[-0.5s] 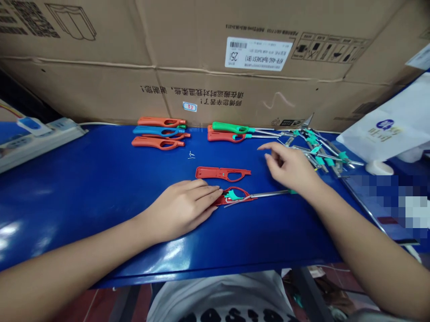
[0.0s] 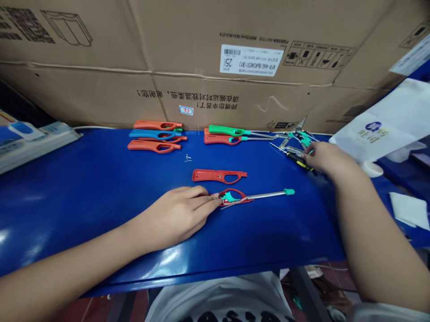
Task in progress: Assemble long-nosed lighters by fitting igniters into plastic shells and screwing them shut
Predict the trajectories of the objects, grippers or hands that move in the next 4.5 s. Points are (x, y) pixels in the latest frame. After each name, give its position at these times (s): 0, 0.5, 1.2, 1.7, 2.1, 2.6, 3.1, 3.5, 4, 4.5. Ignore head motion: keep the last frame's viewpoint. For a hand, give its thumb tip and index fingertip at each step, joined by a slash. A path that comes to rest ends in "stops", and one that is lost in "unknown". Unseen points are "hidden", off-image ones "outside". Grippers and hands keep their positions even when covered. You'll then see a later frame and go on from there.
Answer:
small clear lighter fuel tank: hidden hidden (252, 174) (229, 203) (226, 203) (214, 202) stops
left hand: (211, 212)/(224, 202) (211, 211)/(225, 201) (221, 206)/(227, 188) (234, 211)/(236, 208) (228, 208)/(230, 205) (222, 206)/(223, 202) (221, 205)/(223, 199) stops
right hand: (304, 156)/(304, 156) (306, 159)/(307, 160) (247, 173)/(253, 168) (233, 202)/(230, 197) (232, 193)/(227, 194) (235, 205)/(233, 204) (236, 196)/(238, 198) (233, 193)/(233, 195) (232, 193)/(233, 197) (232, 196)/(228, 198)

